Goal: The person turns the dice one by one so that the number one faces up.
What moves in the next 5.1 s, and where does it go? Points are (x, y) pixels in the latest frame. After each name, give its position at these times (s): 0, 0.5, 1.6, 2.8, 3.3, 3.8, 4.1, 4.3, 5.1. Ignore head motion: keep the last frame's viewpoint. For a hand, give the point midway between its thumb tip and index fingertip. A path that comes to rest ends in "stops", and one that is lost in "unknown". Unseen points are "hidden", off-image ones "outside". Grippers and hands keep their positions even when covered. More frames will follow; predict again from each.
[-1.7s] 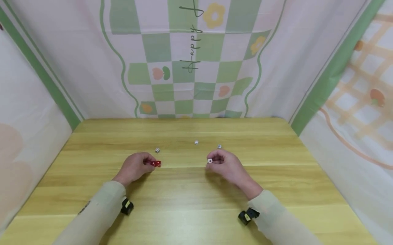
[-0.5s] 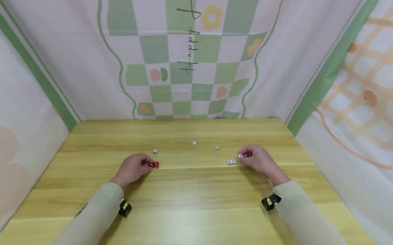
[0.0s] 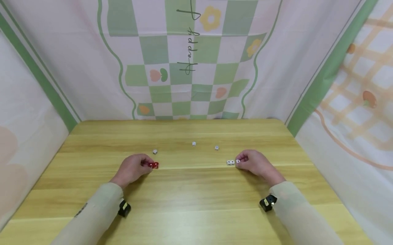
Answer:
left hand: (161, 168) (161, 168) (161, 168) (156, 160) (160, 150) (165, 153) (165, 155) (164, 155) (161, 154)

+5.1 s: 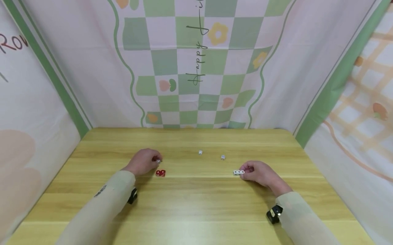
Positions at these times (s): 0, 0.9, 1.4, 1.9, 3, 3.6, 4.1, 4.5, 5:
small white die: (158, 161) (153, 163) (155, 167) (162, 172) (163, 173) stops
left hand: (168, 162) (165, 164) (168, 167) (175, 173) stops

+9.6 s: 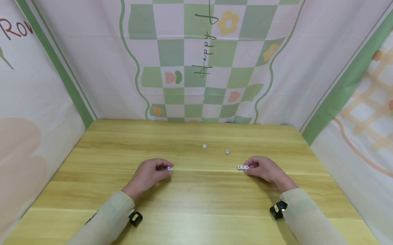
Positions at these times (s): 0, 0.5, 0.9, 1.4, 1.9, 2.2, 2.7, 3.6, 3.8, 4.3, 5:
small white die: (169, 168) (168, 168) (168, 167) (168, 166) (167, 167) (167, 167) (167, 166) (155, 161) (155, 161) (155, 162) (157, 165)
left hand: (181, 170) (181, 169) (180, 169) (179, 168) (179, 168) (180, 169) (178, 167) (167, 161) (165, 161) (164, 163) (166, 167)

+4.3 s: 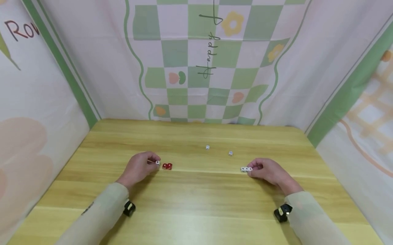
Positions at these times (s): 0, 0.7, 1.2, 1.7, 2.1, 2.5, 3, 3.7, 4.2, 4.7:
right hand: (256, 172) (256, 172) (256, 172) (255, 172) (256, 173) (255, 173) (255, 172) (251, 156) (240, 151) (236, 154)

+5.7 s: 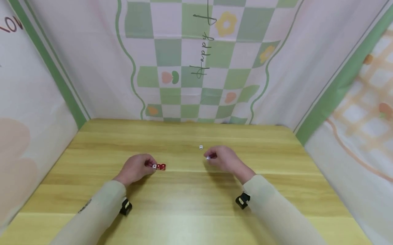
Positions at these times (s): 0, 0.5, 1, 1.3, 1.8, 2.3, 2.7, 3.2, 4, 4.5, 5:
small white die: (208, 157) (206, 162) (203, 165) (202, 164) (201, 165) (201, 164) (202, 165) (203, 163) stops
right hand: (215, 159) (211, 163) (209, 165) (208, 166) (208, 166) (207, 166) (208, 166) (209, 164) stops

